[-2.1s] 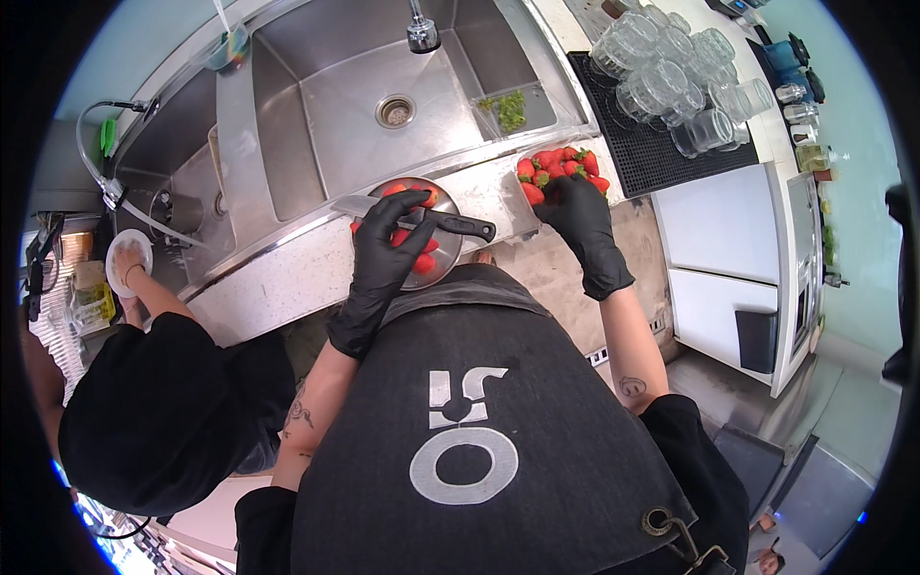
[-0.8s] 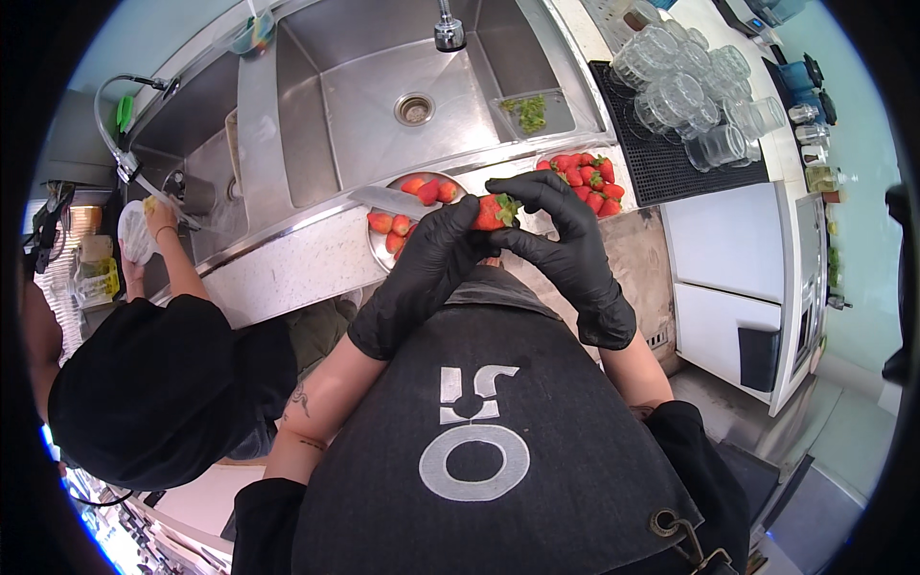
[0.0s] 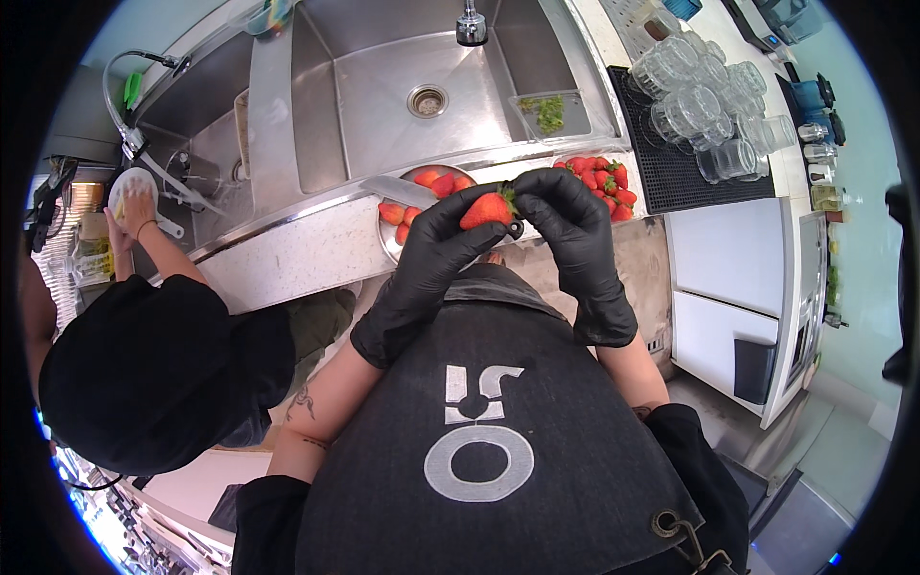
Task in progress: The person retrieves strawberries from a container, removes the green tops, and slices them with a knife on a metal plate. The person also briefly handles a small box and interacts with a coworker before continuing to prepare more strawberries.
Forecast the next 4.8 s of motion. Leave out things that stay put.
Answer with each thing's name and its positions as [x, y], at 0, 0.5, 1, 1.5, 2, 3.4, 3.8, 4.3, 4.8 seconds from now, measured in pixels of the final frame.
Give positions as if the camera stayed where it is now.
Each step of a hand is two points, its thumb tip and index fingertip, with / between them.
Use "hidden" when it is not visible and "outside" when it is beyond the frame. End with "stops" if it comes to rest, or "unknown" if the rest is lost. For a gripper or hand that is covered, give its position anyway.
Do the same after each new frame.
large red strawberry: [486, 211] [481, 211] [484, 216] [422, 209] [413, 217] stops
left hand: [492, 234]/[493, 186] [491, 233]/[478, 167] [493, 226]/[505, 211] [432, 222]/[432, 188] [373, 229]/[365, 204] [351, 231]/[344, 212] [352, 232]/[345, 213] [358, 233]/[354, 213] [398, 220]/[402, 201]
right hand: [513, 210]/[513, 177] [502, 218]/[496, 192] [509, 207]/[507, 198] [577, 123]/[575, 112] [494, 203]/[486, 184] [453, 241]/[432, 227] [452, 252]/[426, 241] [427, 225]/[420, 210] [593, 197]/[602, 178]

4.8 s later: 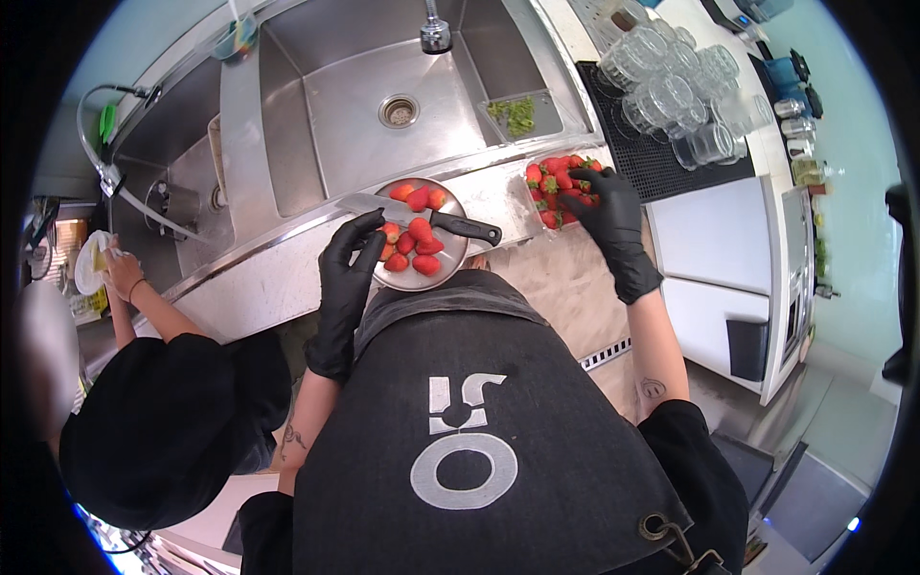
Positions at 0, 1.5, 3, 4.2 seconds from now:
small orange-red strawberry: hidden [556, 186] [477, 237] [448, 247]
left hand: [377, 237]/[378, 218] [452, 251]/[448, 205] [460, 245]/[453, 183] [448, 261]/[428, 212]
right hand: [569, 196]/[577, 176] [552, 198]/[557, 175] [472, 270]/[463, 209] [463, 258]/[455, 229]

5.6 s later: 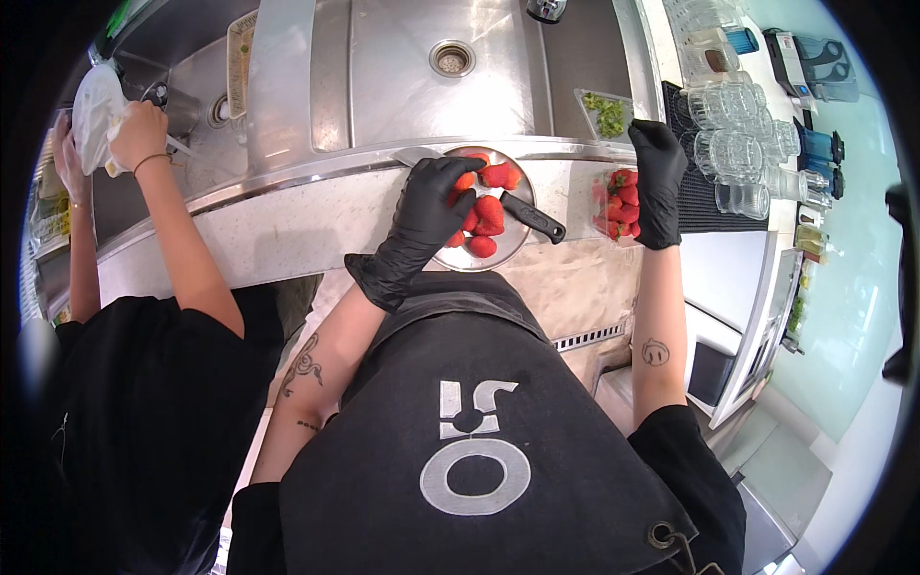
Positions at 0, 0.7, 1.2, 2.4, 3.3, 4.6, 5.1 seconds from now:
red strawberry: hidden hidden hidden hidden [594, 217] [463, 224] [466, 224]
left hand: [470, 194]/[479, 161] [432, 191]/[435, 159] [388, 193]/[392, 170] [390, 185]/[394, 165] [452, 212]/[463, 182] [464, 242]/[468, 190] [471, 229]/[484, 210]
right hand: [635, 130]/[636, 121] [651, 174]/[653, 170] [663, 218]/[665, 209] [647, 231]/[666, 231] [594, 229]/[619, 187] [490, 230]/[489, 214] [489, 217]/[491, 207]

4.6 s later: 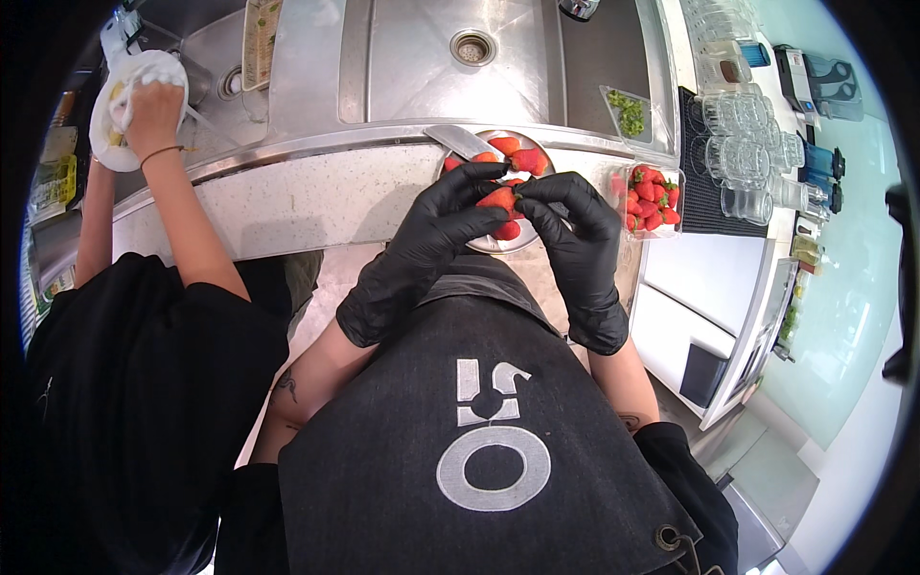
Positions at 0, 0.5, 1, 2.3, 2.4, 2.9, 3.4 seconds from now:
red strawberry: [497, 200] [500, 200] [499, 202] [469, 177] [467, 175] [460, 167] [462, 168]
left hand: [498, 217]/[501, 167] [505, 205]/[516, 189] [489, 195]/[514, 193] [492, 193]/[503, 159] [481, 189]/[487, 157] [461, 181]/[465, 147] [461, 178]/[463, 148]
right hand: [525, 207]/[525, 191] [524, 195]/[527, 185] [544, 186]/[549, 176] [650, 135]/[650, 124] [648, 137]/[647, 125] [666, 146]/[666, 131] [664, 198]/[671, 194]

